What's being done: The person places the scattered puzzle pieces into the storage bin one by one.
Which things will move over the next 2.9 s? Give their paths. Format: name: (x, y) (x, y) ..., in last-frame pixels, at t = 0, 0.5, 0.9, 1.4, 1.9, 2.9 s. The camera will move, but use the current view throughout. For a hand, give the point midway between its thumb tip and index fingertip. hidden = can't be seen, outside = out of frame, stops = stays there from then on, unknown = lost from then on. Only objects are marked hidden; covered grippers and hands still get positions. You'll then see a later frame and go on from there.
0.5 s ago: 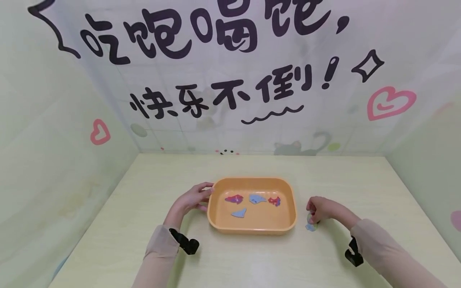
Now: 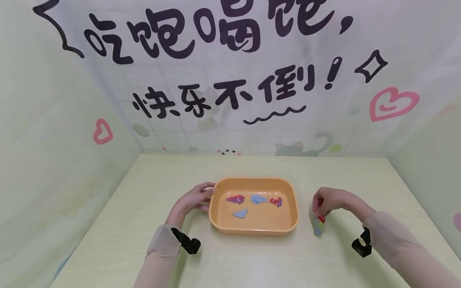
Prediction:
blue, green and red puzzle piece: (318, 223) (320, 213) (309, 205) (286, 199) (271, 206) (264, 218)
right hand: (307, 213) (307, 205) (298, 197) (280, 192) (267, 201) (259, 212)

